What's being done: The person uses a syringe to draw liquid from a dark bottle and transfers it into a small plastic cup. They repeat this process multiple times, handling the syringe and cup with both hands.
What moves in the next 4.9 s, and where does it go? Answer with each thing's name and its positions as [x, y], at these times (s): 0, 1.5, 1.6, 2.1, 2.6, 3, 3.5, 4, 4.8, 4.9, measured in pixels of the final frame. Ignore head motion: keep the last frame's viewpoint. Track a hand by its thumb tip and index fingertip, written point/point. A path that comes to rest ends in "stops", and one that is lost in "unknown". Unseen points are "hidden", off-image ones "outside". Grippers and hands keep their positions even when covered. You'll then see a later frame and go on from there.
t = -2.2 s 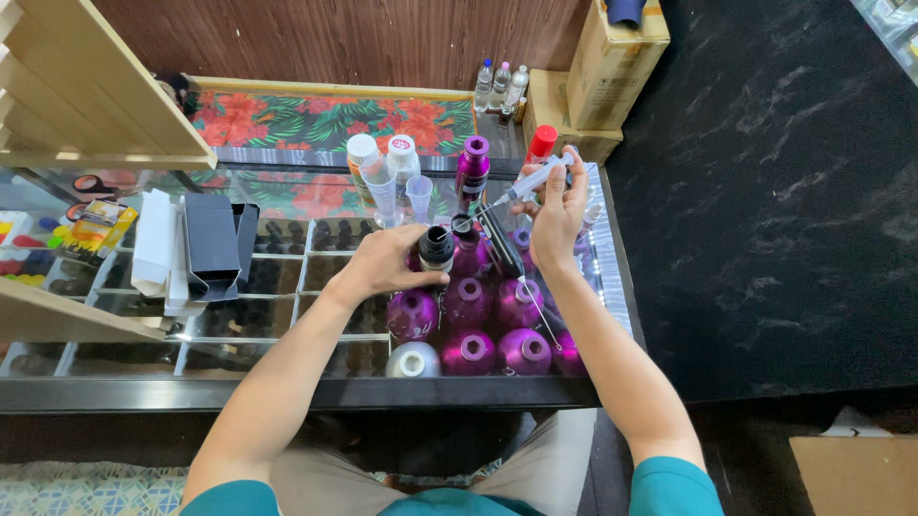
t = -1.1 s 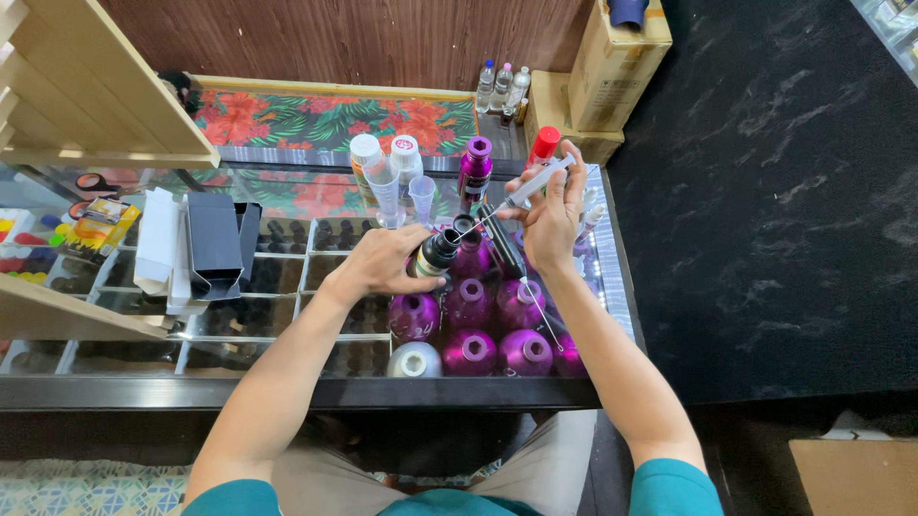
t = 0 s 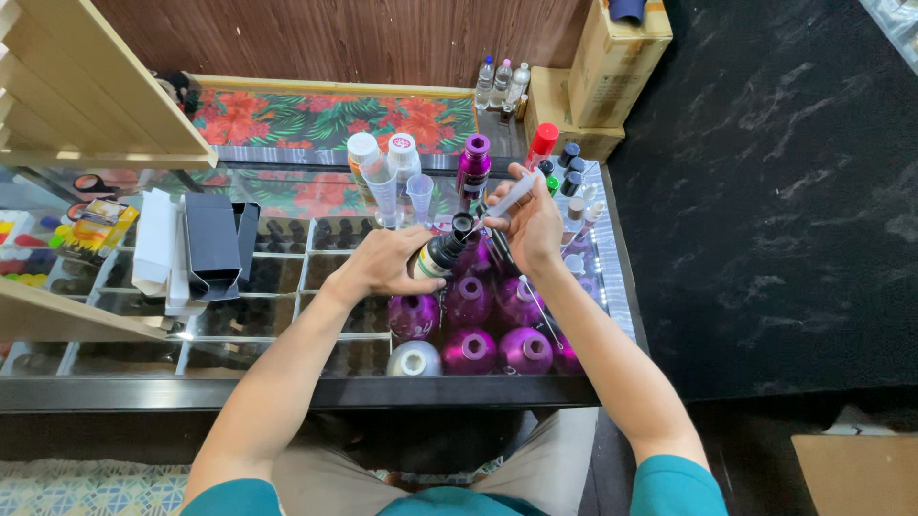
right hand: [541, 179]/[513, 169] [554, 180]/[510, 194] [555, 180]/[510, 195] [559, 179]/[510, 196] [560, 178]/[511, 197] [561, 178]/[511, 198] [564, 177]/[512, 198] [565, 176]/[512, 197] [565, 174]/[511, 195] [551, 172]/[510, 191]

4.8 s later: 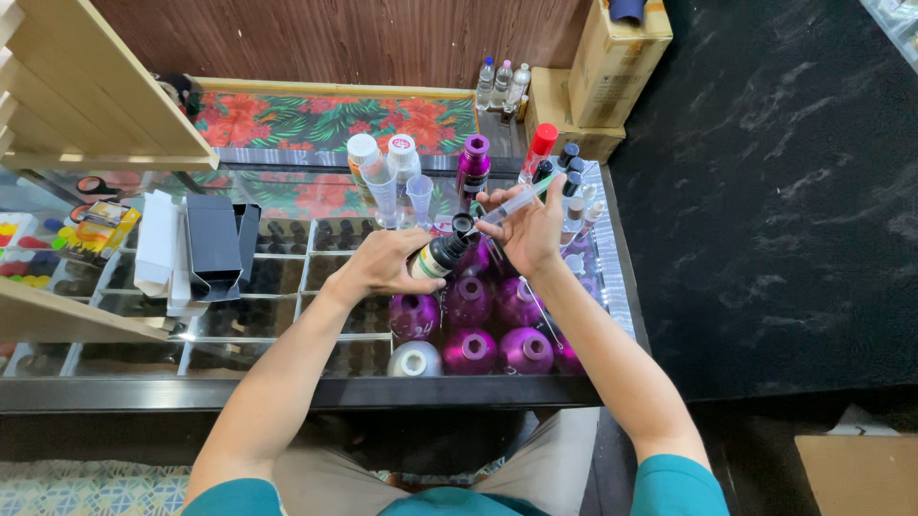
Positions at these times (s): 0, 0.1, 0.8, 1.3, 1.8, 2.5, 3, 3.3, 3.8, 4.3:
clear plastic syringe with long needle: [515, 202] [513, 201] [538, 181] [538, 183] [536, 185] [536, 185] [535, 186] [535, 183] [530, 179] [526, 179]
left hand: [440, 285]/[430, 253] [440, 285]/[429, 254] [442, 282]/[427, 250] [441, 281]/[429, 249] [444, 269]/[436, 241] [426, 240]/[416, 223] [427, 237]/[411, 230] [423, 242]/[410, 236] [424, 239]/[404, 239] [419, 241]/[402, 241]
right hand: [564, 174]/[510, 196] [549, 172]/[509, 192] [557, 169]/[549, 157] [560, 170]/[555, 158] [561, 173]/[551, 162] [568, 173]/[551, 162] [567, 173]/[551, 162] [562, 172]/[553, 162] [554, 171]/[551, 163] [545, 171]/[569, 162]

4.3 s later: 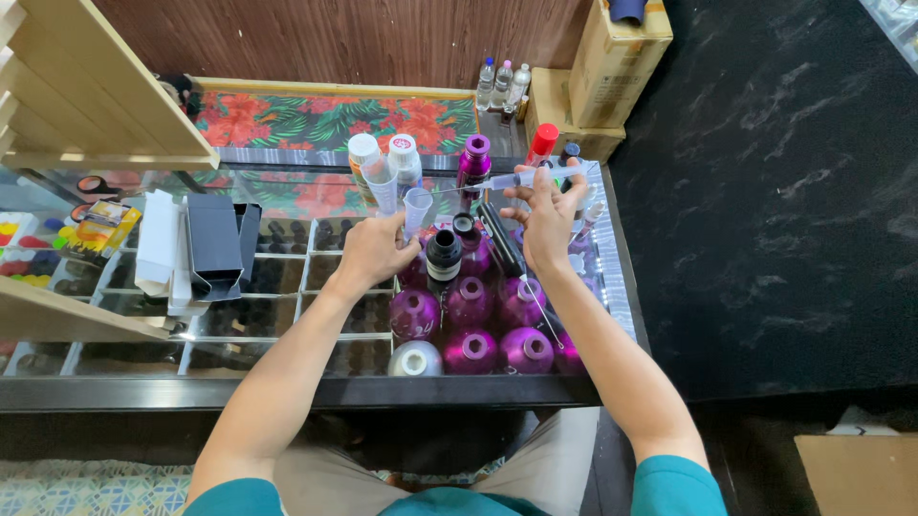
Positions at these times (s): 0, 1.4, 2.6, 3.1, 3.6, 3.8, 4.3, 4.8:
right hand: [545, 170]/[569, 161] [553, 171]/[587, 154] [556, 170]/[584, 154] stops

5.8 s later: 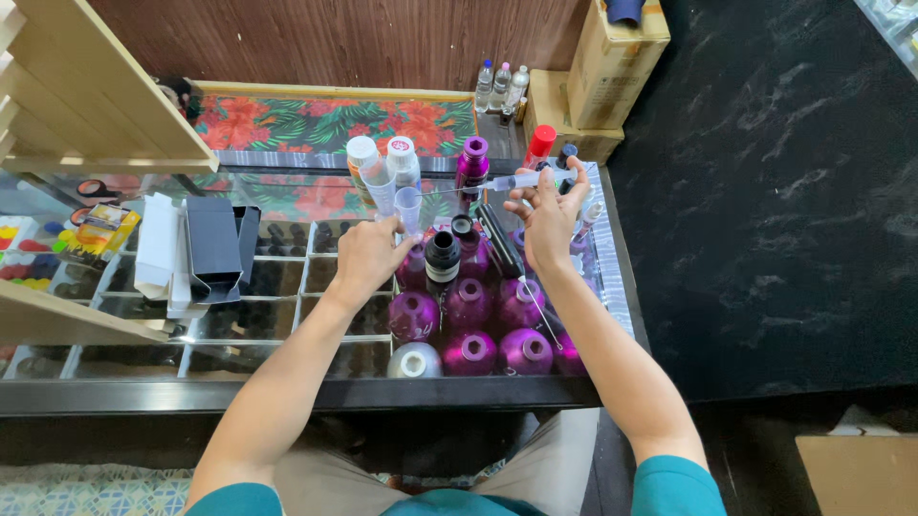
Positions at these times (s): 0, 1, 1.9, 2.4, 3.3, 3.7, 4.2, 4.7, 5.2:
left hand: [413, 239]/[399, 236] [447, 289]/[439, 238] [446, 281]/[424, 253] [439, 281]/[418, 256] stops

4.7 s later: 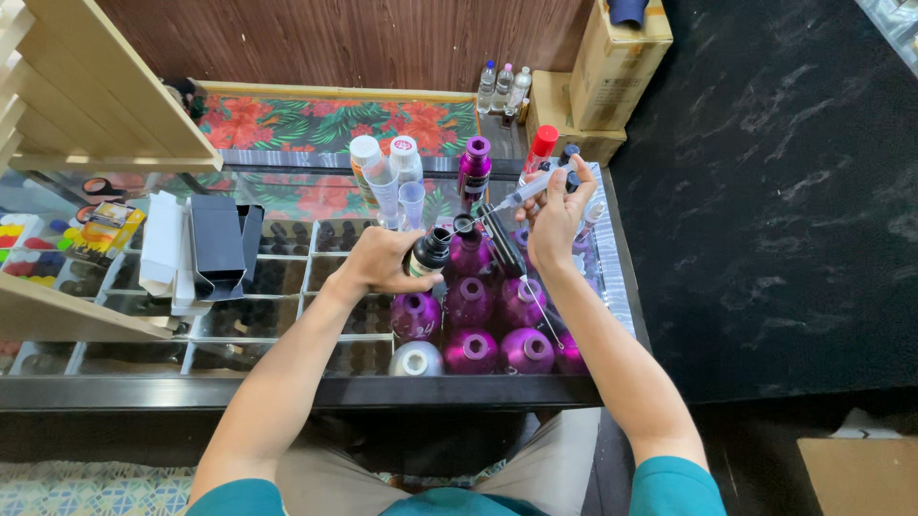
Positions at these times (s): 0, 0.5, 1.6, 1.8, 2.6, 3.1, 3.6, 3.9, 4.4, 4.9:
clear plastic syringe with long needle: [534, 188] [533, 188] [537, 188] [537, 188] [548, 189] [484, 213] [469, 255] [469, 265] [482, 274] [482, 274]
left hand: [439, 280]/[417, 255] [439, 281]/[417, 255] [440, 281]/[418, 255] [440, 282]/[419, 255] [440, 281]/[420, 253] [444, 283]/[424, 253] [448, 284]/[429, 253] [449, 283]/[431, 254] [447, 283]/[437, 250] [447, 282]/[437, 249]
right hand: [564, 172]/[575, 158] [564, 172]/[571, 161] [571, 173]/[575, 162] [570, 173]/[575, 161] [582, 175]/[582, 163] [469, 217]/[468, 191] [460, 264]/[455, 242] [462, 266]/[459, 243] [471, 235]/[471, 227] [465, 242]/[472, 235]

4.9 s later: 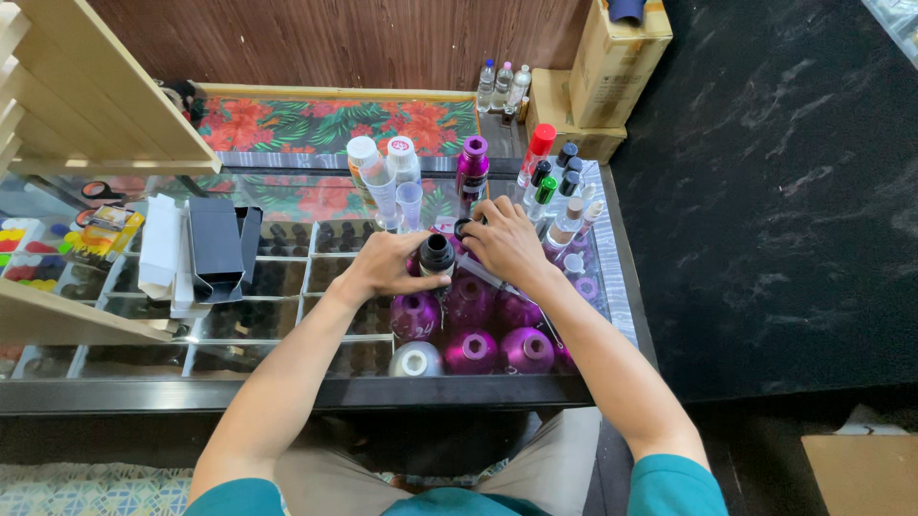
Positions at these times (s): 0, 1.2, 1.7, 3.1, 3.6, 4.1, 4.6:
small translucent bottle stopper: hidden [450, 226] [443, 235] [438, 242] stops
left hand: [446, 281]/[435, 248] [443, 279]/[441, 236] [442, 266]/[443, 234] [438, 242]/[448, 233] [437, 241]/[451, 243] [435, 242]/[446, 249] [443, 245]/[448, 239]
right hand: [464, 241]/[471, 234] [458, 231]/[468, 229] [442, 242]/[440, 233] [441, 237]/[424, 232] [440, 238]/[422, 231] [438, 233]/[425, 229] [439, 247]/[424, 235]

